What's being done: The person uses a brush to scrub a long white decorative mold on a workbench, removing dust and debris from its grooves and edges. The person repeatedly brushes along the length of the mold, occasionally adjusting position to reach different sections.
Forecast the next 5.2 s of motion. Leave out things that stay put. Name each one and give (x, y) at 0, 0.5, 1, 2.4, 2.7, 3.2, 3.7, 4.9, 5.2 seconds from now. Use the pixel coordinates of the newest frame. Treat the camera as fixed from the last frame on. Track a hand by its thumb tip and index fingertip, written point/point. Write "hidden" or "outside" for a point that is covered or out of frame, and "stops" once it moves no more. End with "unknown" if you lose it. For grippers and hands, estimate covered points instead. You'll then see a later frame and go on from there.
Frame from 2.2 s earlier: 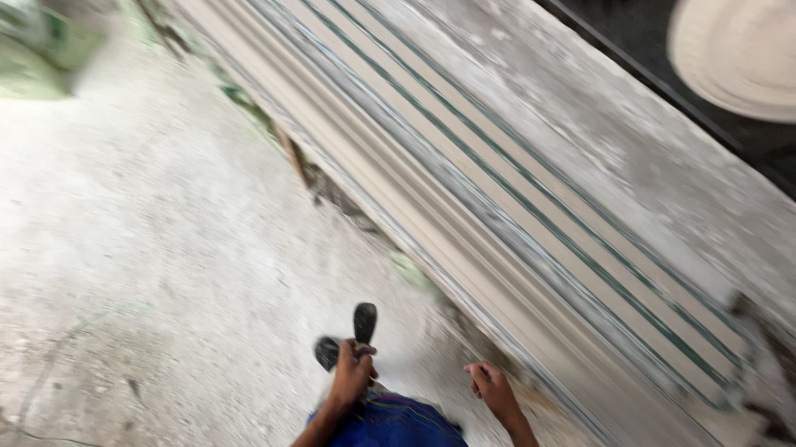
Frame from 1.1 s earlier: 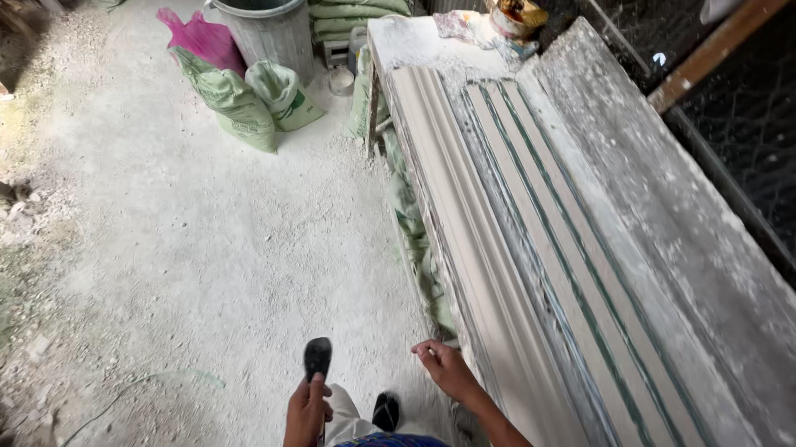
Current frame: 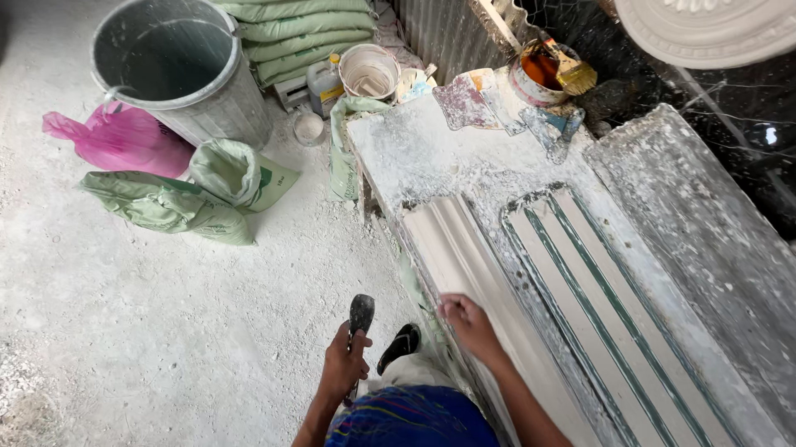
putty knife with dark blade: (359, 323) (365, 231) (385, 217) (402, 221) stops
left hand: (360, 330)/(361, 326) (358, 248)/(358, 233) (366, 229)/(381, 212) (385, 234)/(389, 228) (383, 234)/(386, 226) (382, 231)/(389, 220) (381, 225)/(387, 218) (385, 224)/(397, 217) (379, 230)/(392, 219)
right hand: (448, 306)/(441, 299) (406, 206)/(416, 210) (422, 207)/(416, 213) (424, 206)/(428, 205) (420, 210)/(422, 211) (423, 208)/(423, 200) (422, 214)/(426, 197) (407, 217)/(422, 197) (424, 223)/(422, 225)

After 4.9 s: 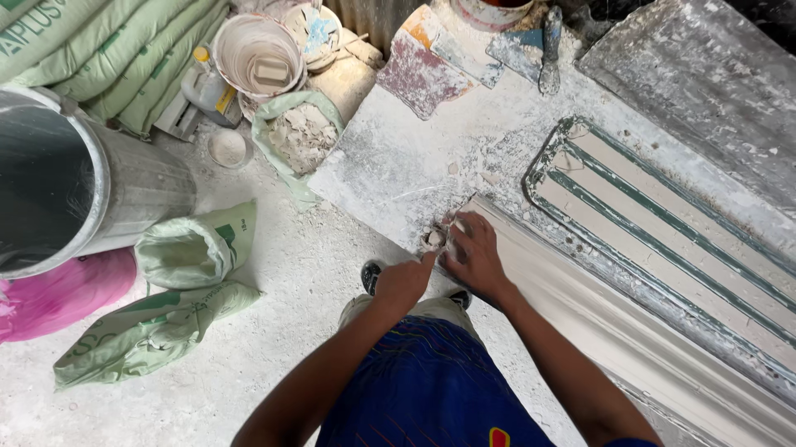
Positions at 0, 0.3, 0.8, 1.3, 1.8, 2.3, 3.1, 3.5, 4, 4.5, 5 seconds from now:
putty knife with dark blade: (434, 253) (431, 253) (434, 243) (434, 245) (432, 245) (439, 242) (441, 243) (442, 243) (442, 238) (446, 243) (451, 231)
left hand: (421, 270)/(427, 252) (416, 276)/(421, 255) (420, 261)/(425, 244) (417, 262)/(423, 247) (416, 263)/(422, 246) (425, 261)/(426, 253) (427, 260)/(427, 247) (430, 262)/(430, 252) (434, 256)/(435, 246) (436, 262)/(435, 251) (436, 250)/(436, 243)
right hand: (445, 255)/(447, 224) (456, 241)/(453, 241) (456, 236)/(460, 247) (468, 238)/(472, 232) (470, 235)/(473, 231) (470, 237)/(471, 232) (464, 231)/(471, 231) (467, 229)/(472, 228) (464, 230)/(472, 229) (467, 226)/(471, 223) (468, 225)/(471, 222)

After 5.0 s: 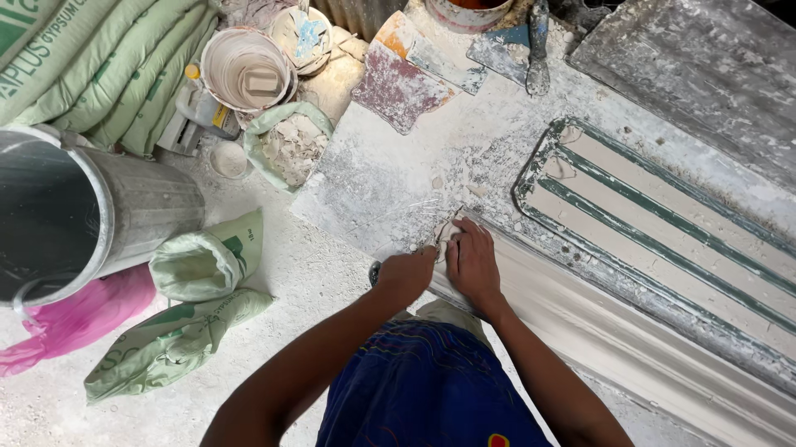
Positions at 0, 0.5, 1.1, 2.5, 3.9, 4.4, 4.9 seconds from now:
putty knife with dark blade: (437, 247) (434, 253) (435, 243) (436, 249) (417, 258) (422, 250) (424, 250)
left hand: (423, 268)/(422, 261) (417, 274)/(419, 264) (426, 268)/(425, 259) (426, 273)/(427, 265) (414, 272)/(405, 259) (414, 258)/(405, 256) (419, 266)/(416, 259)

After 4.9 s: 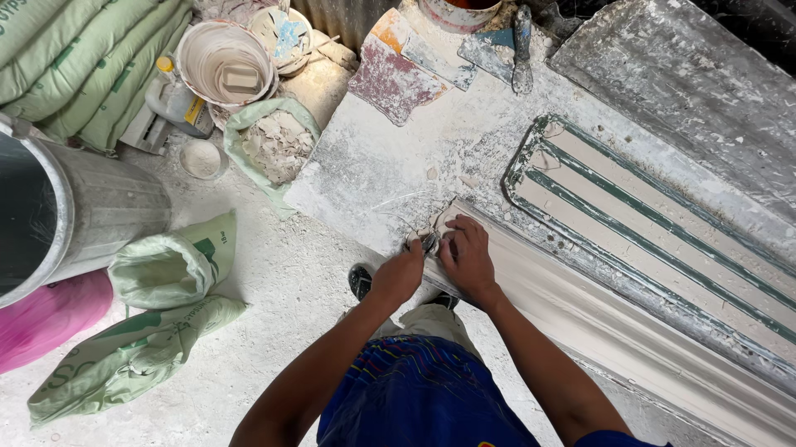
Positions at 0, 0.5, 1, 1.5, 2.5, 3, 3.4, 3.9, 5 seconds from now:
right hand: (443, 244)/(447, 239) (447, 242)/(453, 234) (451, 228)/(449, 223) (449, 231)/(446, 228) (449, 235)/(454, 234) (446, 231)/(452, 234) (442, 251)/(450, 255) (449, 249)/(447, 255) (449, 260)/(455, 259)

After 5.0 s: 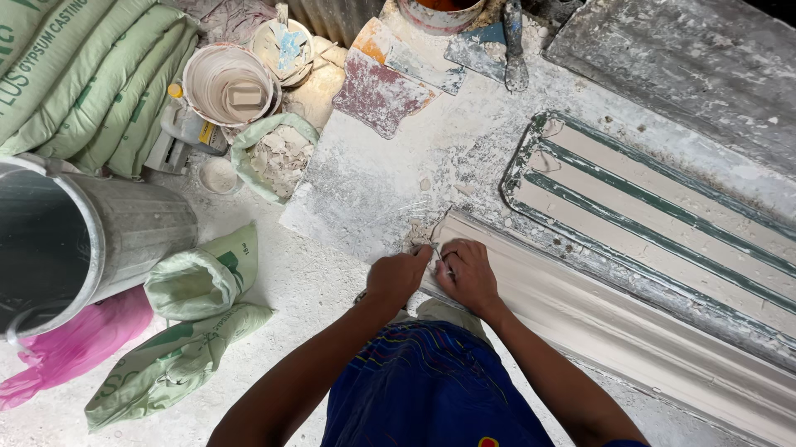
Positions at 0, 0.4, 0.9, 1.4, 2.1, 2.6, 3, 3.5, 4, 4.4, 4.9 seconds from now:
putty knife with dark blade: (430, 251) (426, 249) (409, 251) (413, 249) (421, 256) (424, 251) (422, 256) (424, 248) (416, 250) (419, 254) hidden
left hand: (420, 266)/(418, 262) (411, 256)/(414, 247) (404, 259)/(396, 253) (401, 267)/(398, 258) (409, 268)/(408, 260) (416, 266)/(416, 257) (414, 270)/(411, 259) (418, 264)/(416, 257) (408, 264)/(404, 255) (410, 264)/(407, 258) (433, 260)/(428, 249)
right hand: (440, 265)/(446, 264) (439, 271)/(435, 256) (414, 264)/(432, 263) (419, 269)/(428, 268) (436, 261)/(450, 231) stops

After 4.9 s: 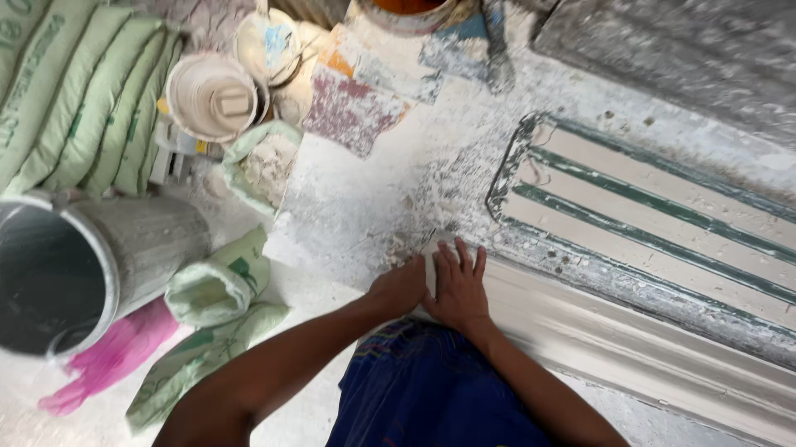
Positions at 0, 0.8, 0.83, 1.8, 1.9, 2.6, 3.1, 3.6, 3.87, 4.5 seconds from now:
putty knife with dark blade: hidden hidden hidden (418, 267) (418, 268) (412, 279) (394, 269) (408, 277) (419, 265) (419, 261)
left hand: (425, 279)/(420, 266) (419, 282)/(416, 260) (421, 282)/(417, 260) (416, 287)/(412, 274) (418, 286)/(415, 270) (451, 267)/(443, 249) (394, 263)/(386, 264) (398, 295)/(398, 281) (416, 283)/(411, 277) (426, 280)/(417, 275)

